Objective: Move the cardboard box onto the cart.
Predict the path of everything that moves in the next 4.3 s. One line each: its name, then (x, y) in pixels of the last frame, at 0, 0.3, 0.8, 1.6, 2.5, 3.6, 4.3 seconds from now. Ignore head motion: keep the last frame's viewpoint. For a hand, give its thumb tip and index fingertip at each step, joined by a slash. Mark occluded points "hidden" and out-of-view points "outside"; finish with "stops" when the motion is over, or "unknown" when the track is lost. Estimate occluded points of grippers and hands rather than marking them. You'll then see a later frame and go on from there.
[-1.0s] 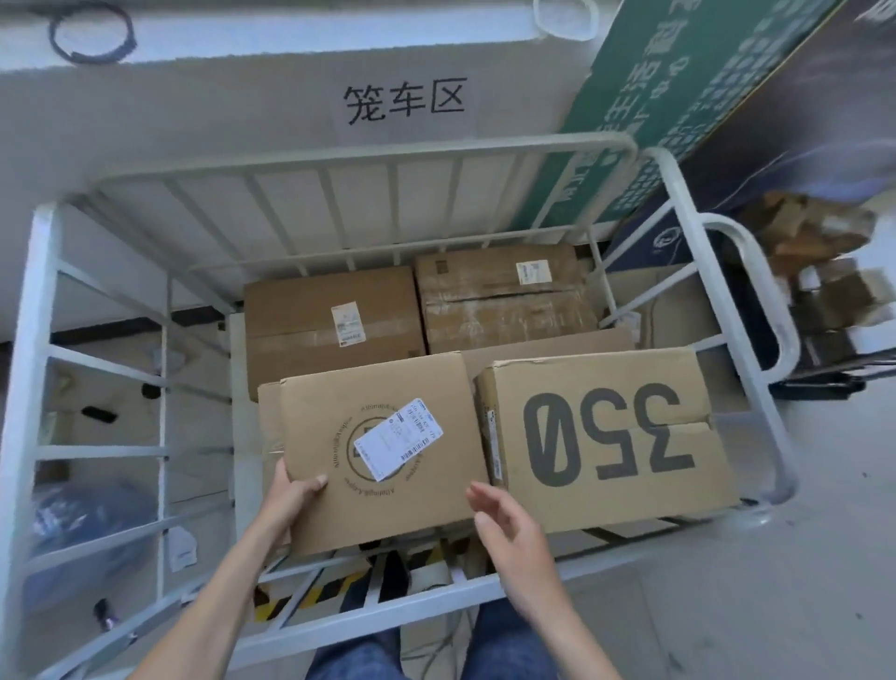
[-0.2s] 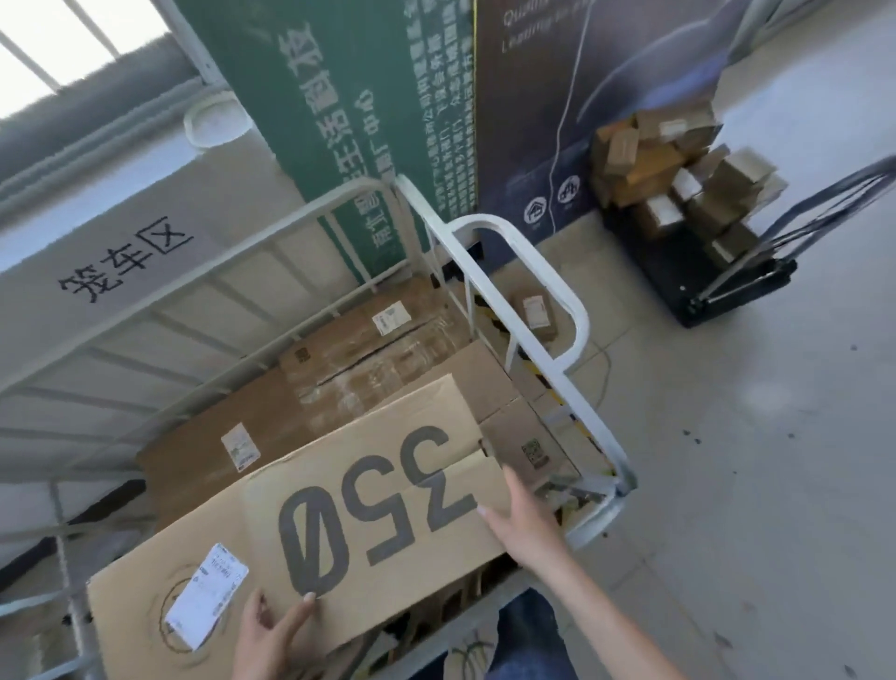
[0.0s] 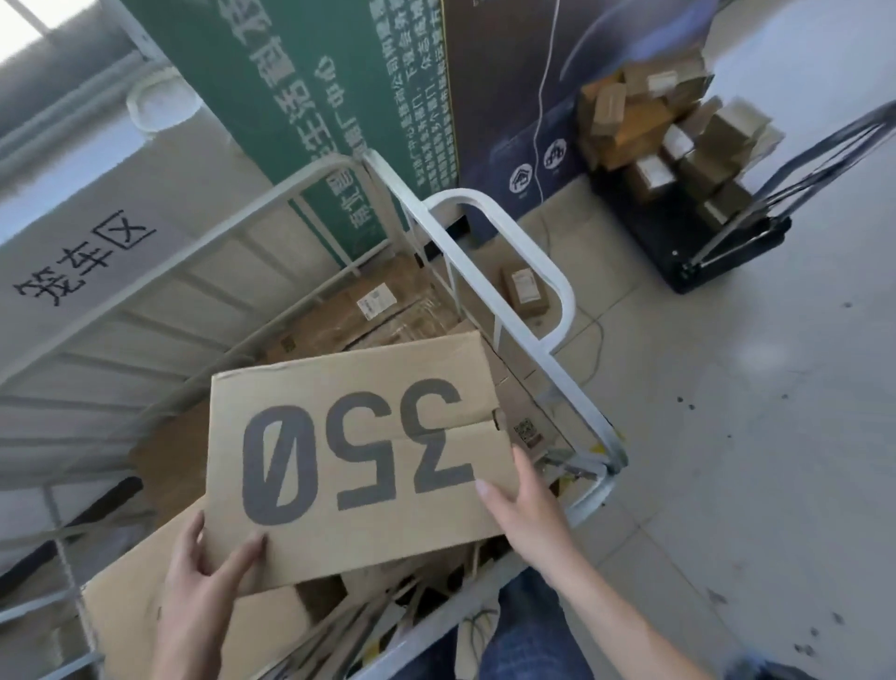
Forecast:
cardboard box printed 350: (357, 460) (400, 388) (491, 401) (502, 391) stops
cardboard box with round logo and white label: (154, 603) (154, 603) (154, 603) (154, 603) (154, 603) outside outside
small cardboard box with dark print, QR code and label: (521, 418) (521, 418) (521, 418) (396, 473) (385, 492) (406, 515) (406, 515)
left hand: (265, 538)/(222, 501) (307, 284)/(317, 286) (464, 337)/(434, 307) (382, 520)/(348, 522) (367, 538)/(336, 520) (147, 670)/outside outside
right hand: (478, 479)/(488, 444) (503, 453)/(514, 443) (561, 461)/(584, 448) (496, 470)/(517, 420) (415, 521)/(435, 459) (256, 615)/(289, 548) (300, 660)/(332, 593)

